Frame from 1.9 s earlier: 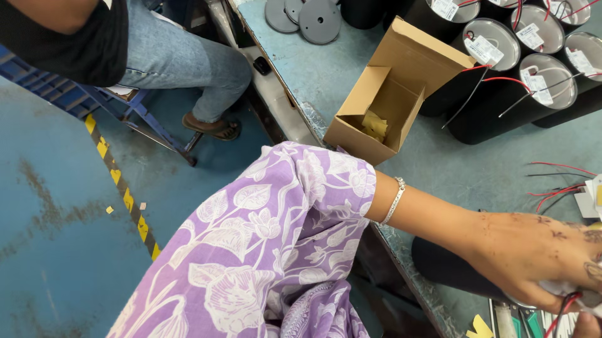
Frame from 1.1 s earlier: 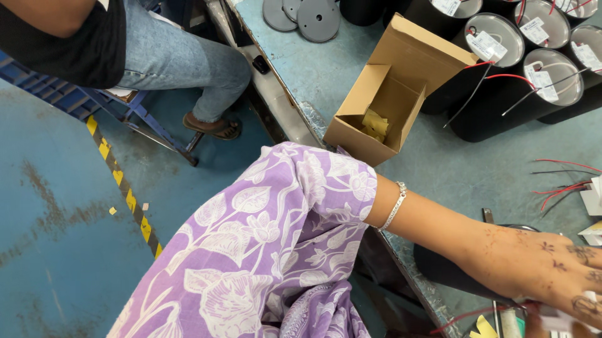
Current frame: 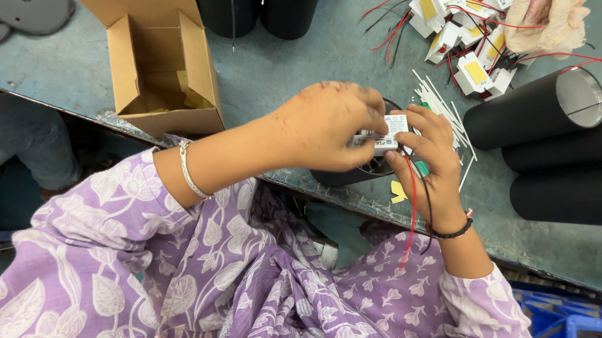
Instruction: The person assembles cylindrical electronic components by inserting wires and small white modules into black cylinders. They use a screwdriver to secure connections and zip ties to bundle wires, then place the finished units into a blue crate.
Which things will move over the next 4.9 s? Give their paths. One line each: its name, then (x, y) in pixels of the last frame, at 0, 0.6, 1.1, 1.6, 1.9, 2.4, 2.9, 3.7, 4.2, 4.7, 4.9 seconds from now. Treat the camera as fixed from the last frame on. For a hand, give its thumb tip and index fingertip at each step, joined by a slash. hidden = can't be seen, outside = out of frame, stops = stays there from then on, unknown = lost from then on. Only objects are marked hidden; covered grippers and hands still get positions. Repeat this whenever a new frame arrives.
white driver module with red and black wires: (384, 133) (378, 130) (370, 133) (371, 127) (389, 128) (398, 118) (404, 120) (411, 110) (416, 109) (409, 112) (409, 113)
flat metal file with pale handle: (403, 158) (403, 158) (403, 158) (414, 166) hidden hidden hidden hidden hidden hidden hidden
left hand: (372, 149)/(380, 136) (357, 187)/(351, 154) (339, 168)/(363, 117) (344, 158)/(367, 117) (354, 154)/(398, 109) (360, 150)/(417, 111) (373, 155)/(425, 97) (372, 150)/(426, 95) (371, 152)/(422, 103) (367, 147)/(390, 104) (366, 148)/(396, 108)
right hand: (384, 154)/(394, 140) (360, 172)/(378, 162) (438, 131)/(466, 105) (406, 156)/(408, 144) (385, 147)/(386, 129) (194, 211)/(164, 204) (182, 213)/(149, 211) (179, 206)/(151, 210) (172, 203)/(140, 206) (184, 204)/(155, 206) (178, 208)/(149, 211)

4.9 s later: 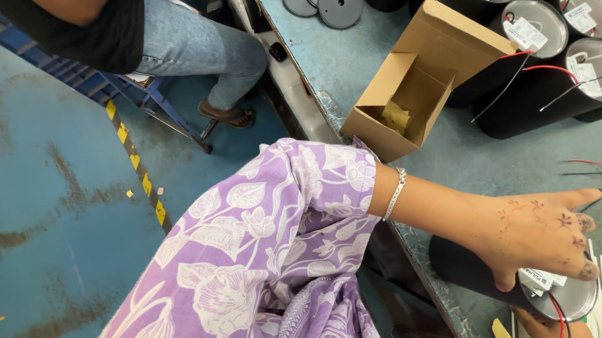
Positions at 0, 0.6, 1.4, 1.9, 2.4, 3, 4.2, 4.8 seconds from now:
white driver module with red and black wires: (543, 276) (535, 279) (527, 282) (530, 289) (530, 273) (529, 254) stops
flat metal file with pale handle: hidden (593, 299) outside outside outside (523, 305) (504, 304) (499, 302)
left hand: (505, 280)/(568, 273) (503, 265)/(520, 265) (493, 278)/(489, 266) (506, 278)/(501, 264) (517, 281)/(525, 268) (237, 110)/(238, 113) (275, 42)/(277, 42) (275, 64)/(276, 68)
right hand: (315, 196)/(297, 182) (458, 200)/(455, 190) outside outside outside (507, 309)/(522, 297) (491, 318)/(505, 309) (485, 319)/(502, 302)

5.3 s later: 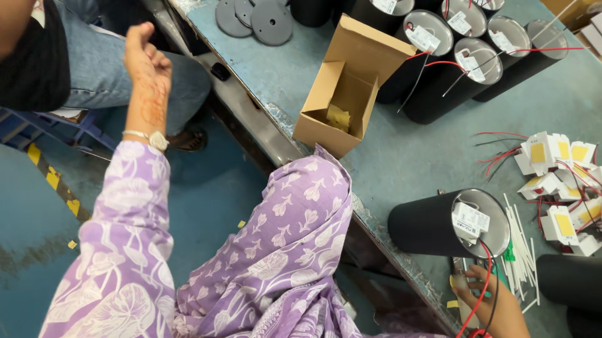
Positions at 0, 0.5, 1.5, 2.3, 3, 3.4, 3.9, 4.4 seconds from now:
black cylindrical housing: (448, 224) (448, 224) (462, 222) (443, 149) (412, 113) (415, 108) (420, 100) (420, 100)
white driver module with red and black wires: (470, 221) (470, 221) (470, 221) (464, 138) (435, 96) (436, 89) (437, 79) (437, 79)
flat metal file with pale handle: (458, 263) (458, 269) (458, 269) (452, 246) stops
white driver module with yellow tape and wires: (541, 187) (541, 187) (541, 187) (541, 187) (541, 187) (541, 187) (541, 187) (537, 175)
left hand: (144, 29)/(151, 33) (221, 21)/(222, 25) (432, 245)/(521, 179) (449, 166)/(488, 103) (434, 117)/(435, 87) unknown
right hand: (458, 292)/(470, 271) (459, 284)/(475, 267) (462, 290)/(473, 271) (458, 294)/(469, 271) (456, 294)/(465, 274) (455, 295)/(466, 275) (485, 249)/(501, 239) (527, 179)/(551, 177)

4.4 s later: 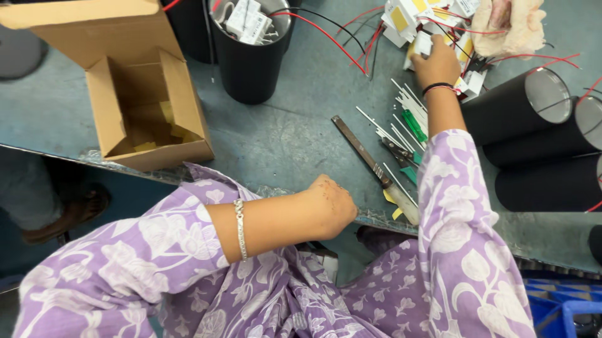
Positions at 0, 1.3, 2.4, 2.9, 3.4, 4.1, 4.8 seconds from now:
white driver module with yellow tape and wires: (420, 49) (342, 153) (332, 145) hidden hidden (325, 117) (325, 117)
black cylindrical housing: (515, 106) (515, 106) (509, 101) (484, 99) (365, 181) (371, 178) (359, 180)
left hand: (332, 220)/(337, 218) (317, 230)/(322, 223) (315, 158)/(324, 131) (352, 105)/(357, 91) (405, 139)/(408, 114) (408, 165)/(429, 143) (432, 158)/(441, 144)
right hand: (415, 56)/(433, 41) (342, 171)/(357, 146) (497, 125)/(529, 104) (485, 156)/(510, 146) (312, 210)/(302, 187) (201, 241)/(169, 238) (206, 237)/(172, 229)

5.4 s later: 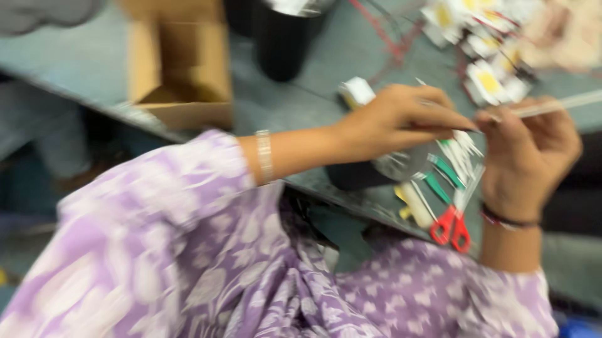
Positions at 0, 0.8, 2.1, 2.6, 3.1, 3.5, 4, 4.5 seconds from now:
thin white sleeve tube: (555, 105) (600, 149) (532, 138) (477, 130) (460, 120) (442, 127) (453, 129) (443, 108)
left hand: (444, 139)/(472, 125) (450, 148)/(479, 134) (404, 153)/(399, 141) (398, 152)/(392, 142) (398, 153)/(399, 140) (409, 146)/(404, 137) (397, 142)/(401, 134) (407, 122)/(402, 109)
right hand: (509, 117)/(517, 112) (490, 135)/(499, 135) (442, 147)/(450, 141) (425, 149)/(433, 141) (422, 143)/(438, 136) (424, 149)/(425, 133) (430, 140)/(441, 128) (464, 132)/(473, 112)

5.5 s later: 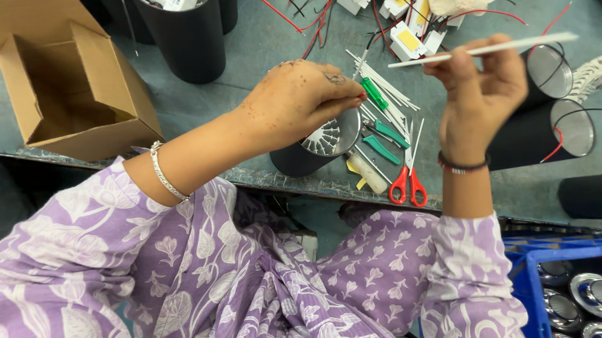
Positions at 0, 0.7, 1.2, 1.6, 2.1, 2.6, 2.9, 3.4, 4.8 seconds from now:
thin white sleeve tube: (483, 51) (477, 68) (480, 69) (474, 62) (457, 73) (452, 80) (379, 111) (350, 120) hidden
left hand: (357, 104)/(362, 94) (359, 104)/(364, 92) (361, 105)/(366, 95) (360, 110)/(365, 99) (348, 122)/(353, 107) (317, 147)/(316, 132) (314, 150)/(322, 127) (323, 153)/(354, 99) (356, 126)/(357, 107)
right hand: (457, 63)/(472, 50) (444, 73)/(450, 67) (445, 74)/(455, 63) (408, 81)/(423, 69) (393, 92)/(403, 88) (380, 105)/(390, 99) (336, 135)/(333, 124) (330, 146)/(326, 134) (319, 135)/(332, 128)

